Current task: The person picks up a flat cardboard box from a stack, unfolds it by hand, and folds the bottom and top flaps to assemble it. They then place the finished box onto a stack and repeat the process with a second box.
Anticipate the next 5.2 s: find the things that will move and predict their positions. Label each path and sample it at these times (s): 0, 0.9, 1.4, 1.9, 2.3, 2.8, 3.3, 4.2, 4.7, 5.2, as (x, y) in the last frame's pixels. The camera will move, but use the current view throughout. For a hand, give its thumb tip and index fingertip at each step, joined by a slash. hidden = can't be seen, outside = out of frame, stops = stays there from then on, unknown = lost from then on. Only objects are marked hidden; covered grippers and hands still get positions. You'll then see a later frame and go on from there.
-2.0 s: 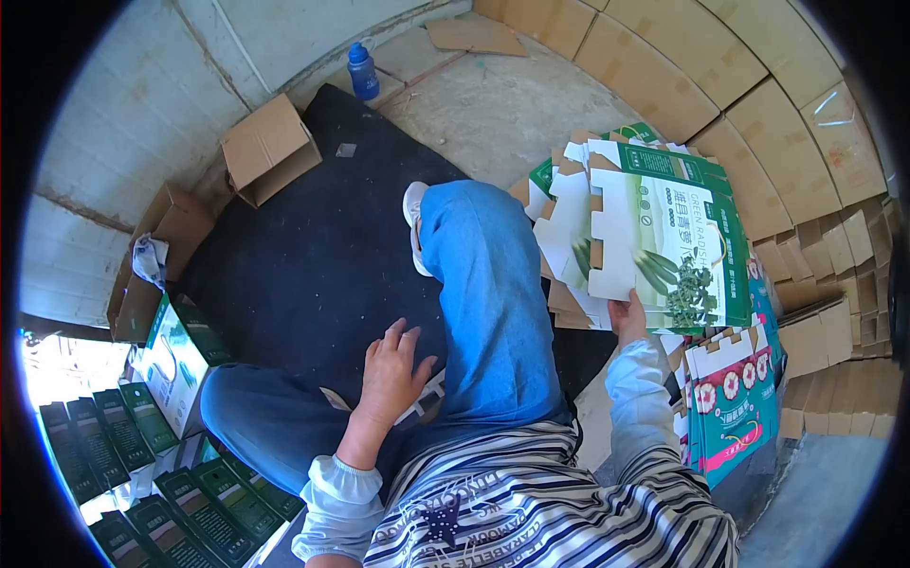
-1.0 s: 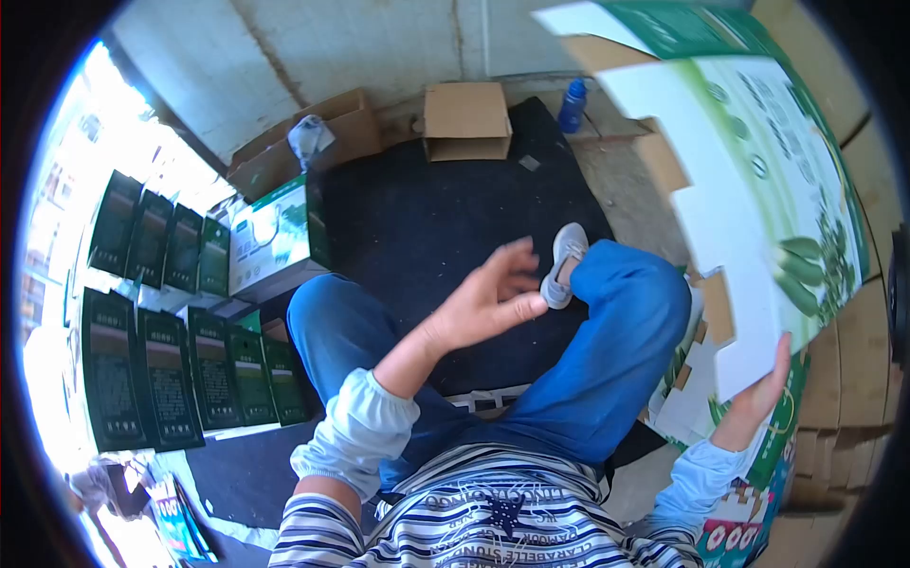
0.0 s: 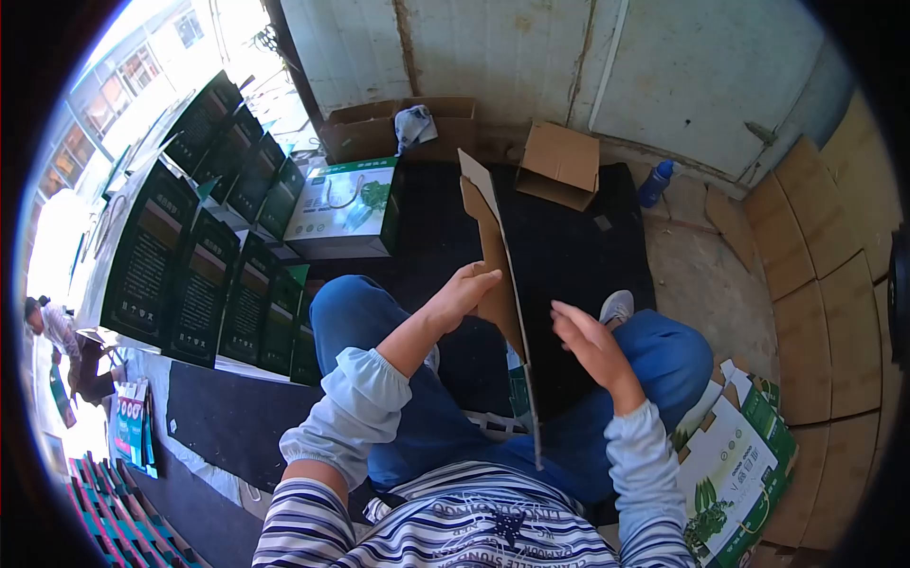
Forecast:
green and white printed cardboard box: (505, 291) (511, 304) (529, 291) (543, 285) (548, 289) (553, 289) (557, 316) (542, 286) (534, 248) (535, 260)
left hand: (501, 269)/(503, 271) (500, 272)/(498, 262) (486, 278)/(493, 253) (487, 296)/(496, 272) (496, 291)/(498, 275) (505, 319)/(497, 323) (506, 276)/(503, 274) (410, 148)/(413, 162) (469, 201)/(417, 183) (497, 251)/(486, 206)
right hand: (560, 323)/(557, 309) (525, 307)/(535, 283) (573, 278)/(571, 264) (600, 267)/(604, 262) (606, 271)/(609, 257) (609, 265)/(608, 256) (667, 260)/(666, 242) (621, 285)/(618, 284) (608, 268)/(602, 271) (586, 269)/(582, 269)

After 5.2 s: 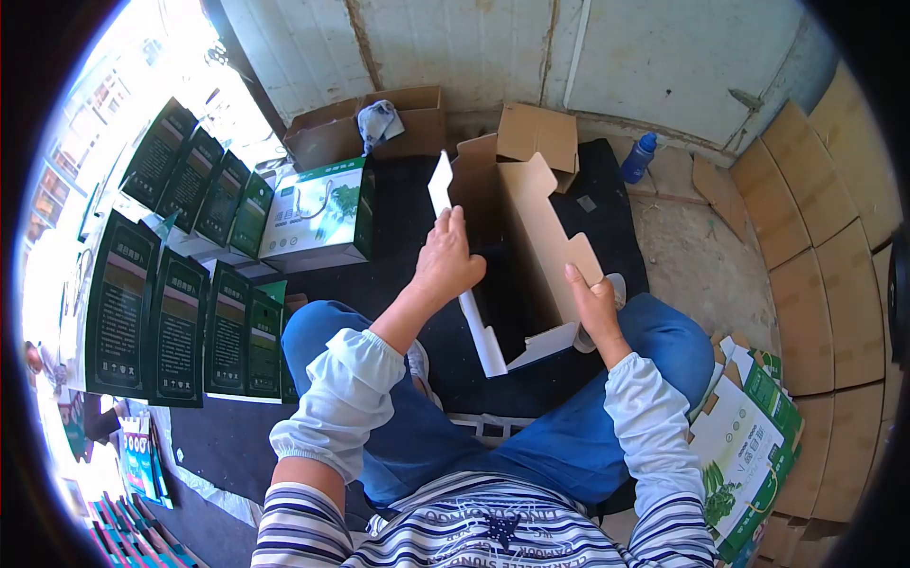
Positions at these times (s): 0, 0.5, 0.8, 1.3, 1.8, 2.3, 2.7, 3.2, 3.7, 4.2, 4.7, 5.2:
green and white printed cardboard box: (512, 263) (521, 263) (512, 267) (524, 276) (525, 265) (539, 252) (529, 255) (534, 267) (505, 251) (498, 251) (506, 260) (508, 261)
left hand: (469, 258)/(453, 208) (504, 275)/(493, 229) (502, 276)/(491, 231) (507, 286)/(497, 238) (515, 293)/(497, 246) (554, 353)/(536, 306) (561, 367)/(558, 319) (555, 374)/(556, 326) (448, 305)/(456, 279) (453, 287)/(441, 275) (471, 285)/(453, 249) (475, 290)/(457, 259)
right hand: (569, 267)/(565, 267) (579, 266)/(581, 254) (538, 350)/(538, 314) (562, 400)/(563, 384) (538, 340)/(534, 317) (556, 327)/(553, 320) (546, 185)/(563, 155) (542, 199)/(552, 189) (590, 212)/(598, 222) (596, 224)/(601, 240) (555, 278)/(563, 235) (551, 289)/(561, 252)

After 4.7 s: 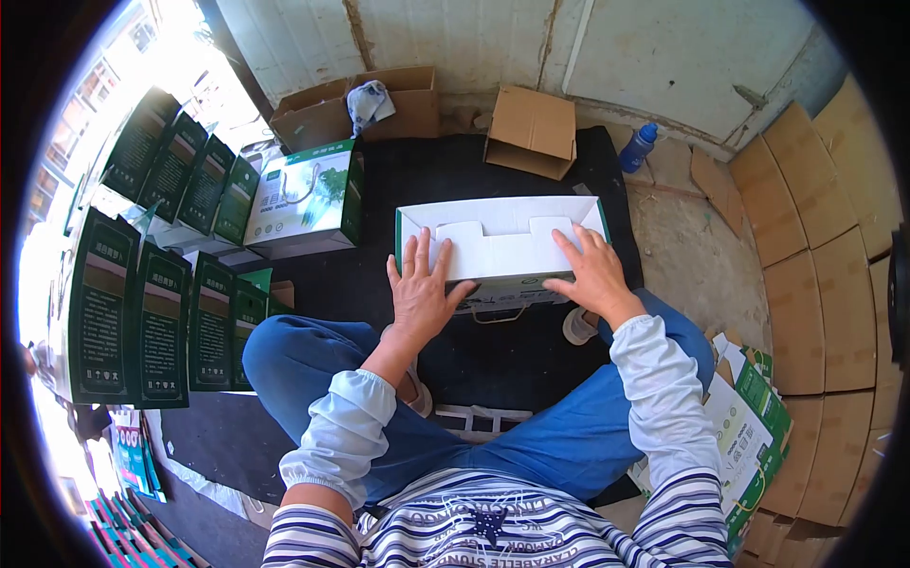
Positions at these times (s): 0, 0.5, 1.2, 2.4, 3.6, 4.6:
left hand: (463, 279)/(444, 241) (467, 284)/(449, 250) (534, 299)/(519, 256) (564, 309)/(550, 270) unknown
right hand: (552, 274)/(561, 229) (547, 284)/(559, 245) (556, 543)/(554, 535) outside outside (559, 567)/(555, 559)

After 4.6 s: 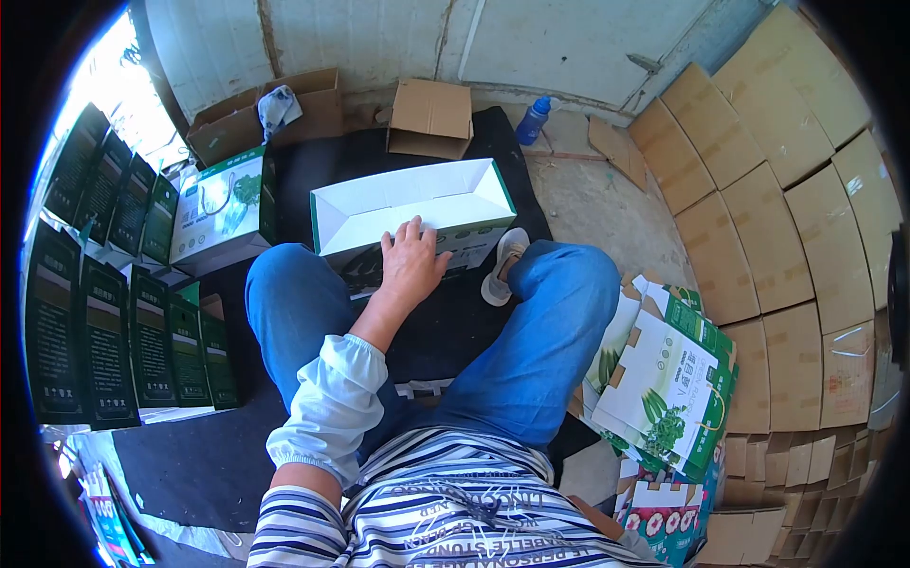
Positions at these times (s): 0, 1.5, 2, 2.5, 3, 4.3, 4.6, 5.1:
green and white printed cardboard box: (412, 220) (421, 261) (407, 186) (412, 230) (405, 225) (405, 231) (405, 231) (397, 230)
left hand: (446, 256)/(429, 232) (314, 216)/(337, 257) (277, 184)/(307, 196) (305, 215)/(324, 228) (326, 195)/(307, 207) (320, 229)/(319, 228) (323, 231)/(316, 228) (348, 227)/(329, 236)
right hand: (539, 508)/(532, 503) (503, 197)/(491, 228) (524, 187)/(509, 189) (516, 198)/(495, 213) (468, 198)/(485, 193) (474, 208)/(479, 196) (478, 223)/(483, 201) (473, 227)/(467, 196)

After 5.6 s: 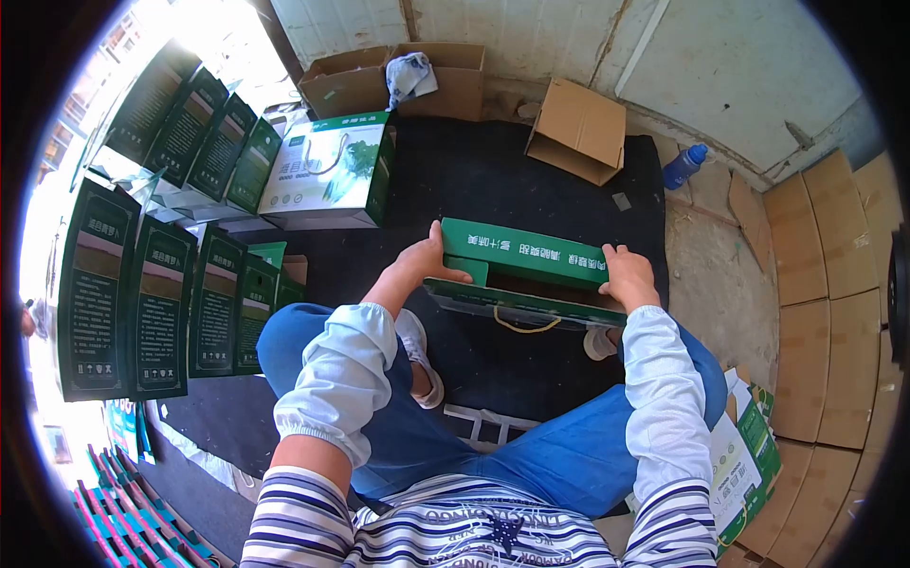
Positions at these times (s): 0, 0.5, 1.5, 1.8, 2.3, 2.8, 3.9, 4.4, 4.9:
green and white printed cardboard box: (526, 273) (536, 274) (531, 275) (535, 272) (487, 202) (355, 164) (313, 152) stops
left hand: (470, 283)/(433, 218) (463, 281)/(430, 220) (461, 274)/(431, 229) (445, 256)/(446, 271) (391, 121)/(387, 161) (312, 127)/(289, 130) (356, 156)/(352, 131) (370, 143)/(353, 118) unknown
right hand: (607, 291)/(610, 253) (643, 257)/(652, 273) (615, 300)/(617, 304) (601, 332)/(606, 328) (568, 236)/(572, 247) (405, 162)/(419, 168) (470, 311)/(475, 299) (473, 316)/(474, 304) (874, 421)/(888, 343)

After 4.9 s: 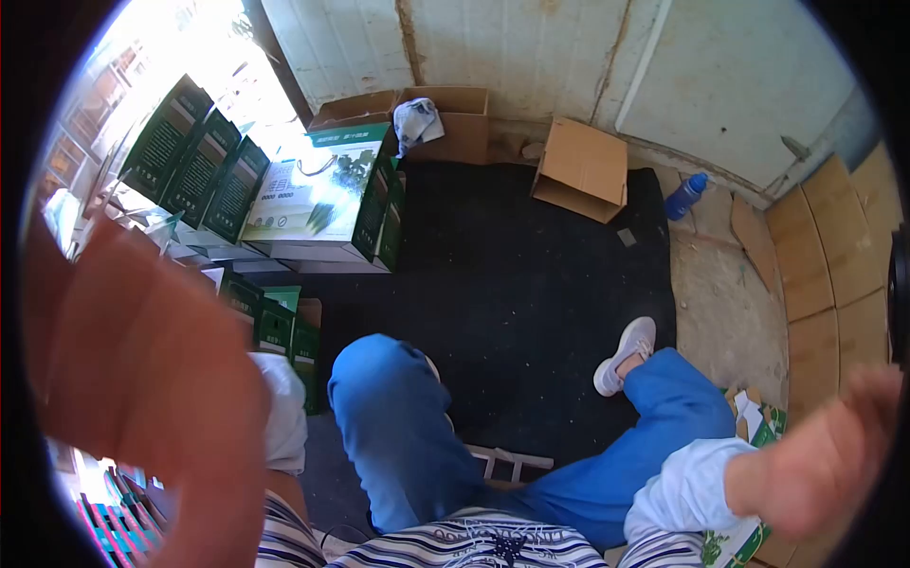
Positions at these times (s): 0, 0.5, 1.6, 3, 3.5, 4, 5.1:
flat green and white printed cardboard box: (739, 532) (739, 532) (739, 532) (739, 532) (739, 532) (723, 517) (740, 516)

